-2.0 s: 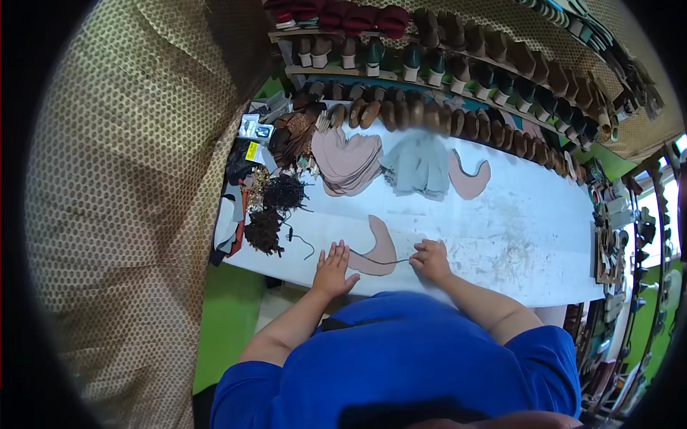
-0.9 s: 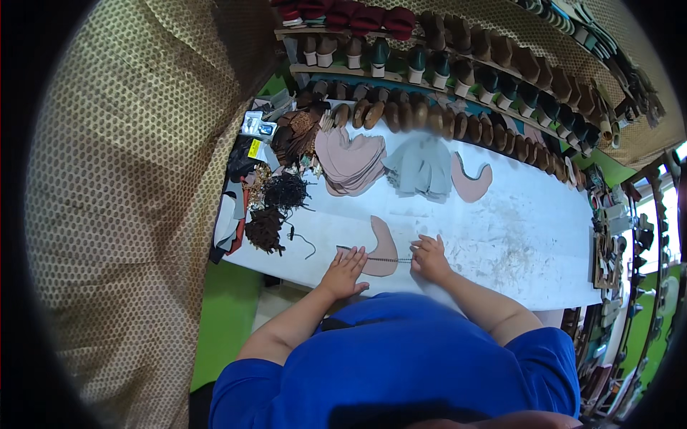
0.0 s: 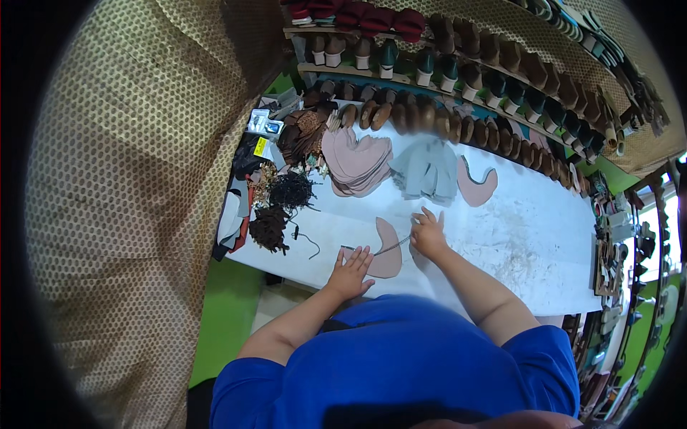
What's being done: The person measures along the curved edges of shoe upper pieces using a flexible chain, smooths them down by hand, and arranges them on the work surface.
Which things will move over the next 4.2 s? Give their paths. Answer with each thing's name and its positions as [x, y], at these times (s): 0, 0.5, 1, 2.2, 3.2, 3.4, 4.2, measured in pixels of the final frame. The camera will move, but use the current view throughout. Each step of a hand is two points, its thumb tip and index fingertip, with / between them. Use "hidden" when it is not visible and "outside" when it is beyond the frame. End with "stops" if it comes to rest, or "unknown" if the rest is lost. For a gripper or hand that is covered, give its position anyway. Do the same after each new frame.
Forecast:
pink curved shoe upper: [388, 262] [383, 264] [376, 270] hidden [377, 273] [376, 273] [366, 279]
thin black strip: [379, 253] [374, 255] [375, 257] [378, 258] [369, 260] stops
left hand: [371, 282]/[370, 254] [362, 279]/[364, 270] [357, 267]/[355, 265] unknown
right hand: [414, 238]/[414, 235] [405, 271]/[401, 265] [394, 276]/[387, 268] [409, 241]/[410, 240] [406, 243]/[404, 238] [402, 257]/[399, 251] [392, 277]/[392, 274]

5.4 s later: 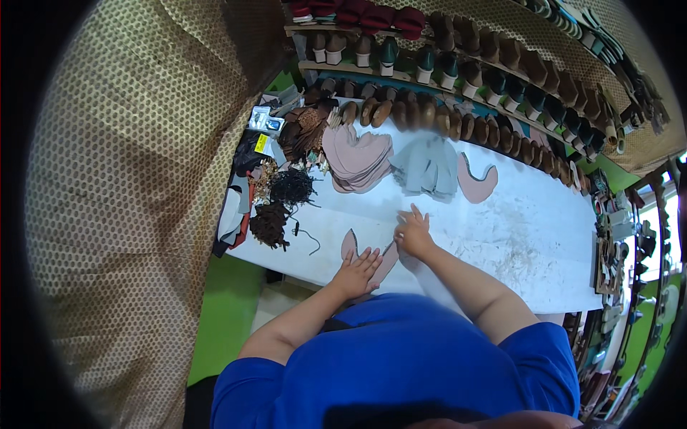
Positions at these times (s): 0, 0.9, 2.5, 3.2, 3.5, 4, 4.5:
pink curved shoe upper: [376, 275] [381, 271] [371, 279] [363, 274] [362, 274] [358, 274] [354, 268]
thin black strip: [381, 255] [390, 245] [383, 253] [367, 261] [366, 261] stops
left hand: [378, 285]/[380, 257] [386, 272]/[389, 245] [378, 254]/[380, 231] [315, 270]/[299, 238] [316, 275]/[302, 241] unknown
right hand: [398, 240]/[398, 238] [398, 240]/[398, 238] [405, 241]/[403, 234] [391, 274]/[384, 252] [387, 282]/[380, 257] [374, 284]/[366, 260] [360, 271]/[359, 245]

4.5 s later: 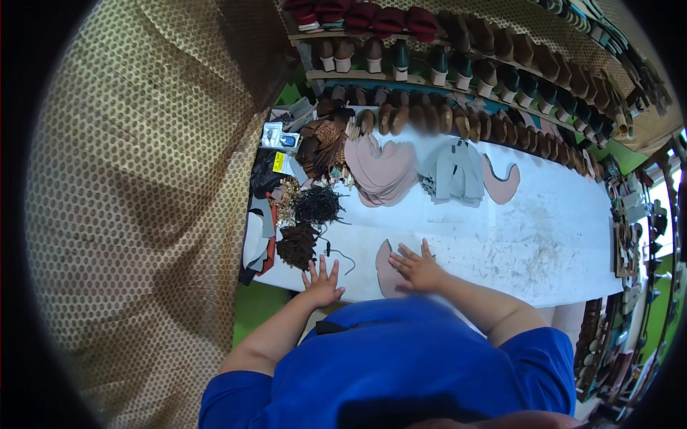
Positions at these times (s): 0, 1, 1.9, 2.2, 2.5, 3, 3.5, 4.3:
thin black strip: [398, 271] [400, 272] [396, 270] [394, 262] [391, 255] hidden hidden hidden
right hand: [397, 284]/[392, 258] [433, 280]/[427, 258] [413, 286]/[401, 264] unknown

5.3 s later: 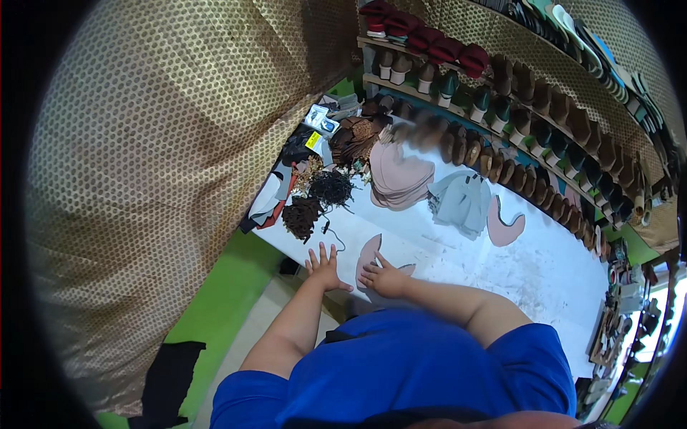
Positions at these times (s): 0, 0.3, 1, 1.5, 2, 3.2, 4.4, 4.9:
pink curved shoe upper: [367, 276] [413, 246] [503, 230] stops
pink curved shoe upper: hidden hidden hidden hidden [400, 168] [439, 133] [400, 264] [392, 264]
right hand: [372, 285]/[360, 276] [411, 252]/[408, 244] [507, 228]/[507, 217] [497, 234]/[498, 234] [408, 194]/[409, 183] [440, 137]/[438, 134] [399, 276]/[394, 248] [392, 259]/[393, 235]

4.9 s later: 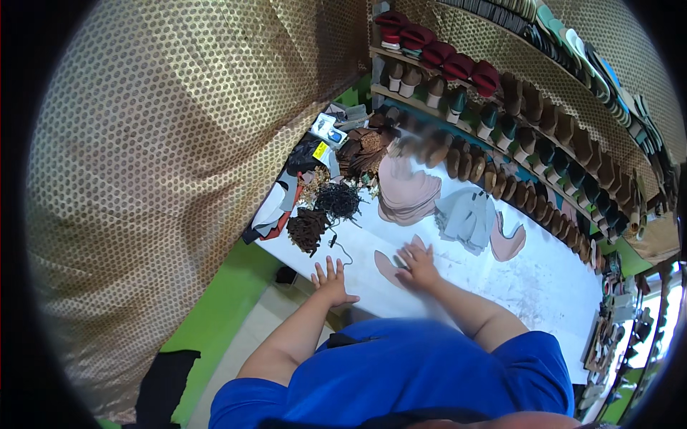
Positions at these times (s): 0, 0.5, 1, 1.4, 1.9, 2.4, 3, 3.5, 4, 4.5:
thin black strip: [346, 252] [346, 252] [343, 252] [340, 236] [362, 228] [386, 251] [408, 263] [396, 265] [417, 274] [414, 272]
left hand: [358, 300]/[338, 260] [361, 302]/[337, 261] [361, 304]/[339, 263] [359, 303]/[339, 263] [366, 266]/[355, 235] [386, 277]/[392, 261] [387, 282]/[388, 274] [370, 283]/[373, 256] stops
right hand: [398, 274]/[399, 249] [356, 267]/[350, 265] [349, 269]/[347, 264] [348, 239]/[349, 235] [366, 230]/[366, 228] [389, 233]/[387, 233] [435, 242]/[432, 243] [416, 269]/[418, 267] [386, 257]/[387, 255] [381, 256]/[382, 255]

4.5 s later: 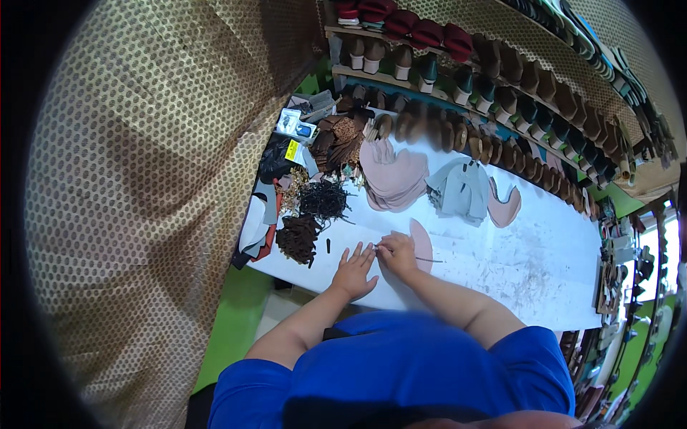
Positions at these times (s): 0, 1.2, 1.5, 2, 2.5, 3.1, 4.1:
thin black strip: [419, 258] [422, 260] [410, 247] [452, 244] [456, 248] [449, 247] [451, 249]
right hand: [380, 249]/[381, 246] [387, 244]/[388, 243] [414, 234]/[415, 234] [476, 229]/[476, 227] [460, 247]/[461, 243] [458, 249]/[457, 241] [454, 252]/[453, 249]

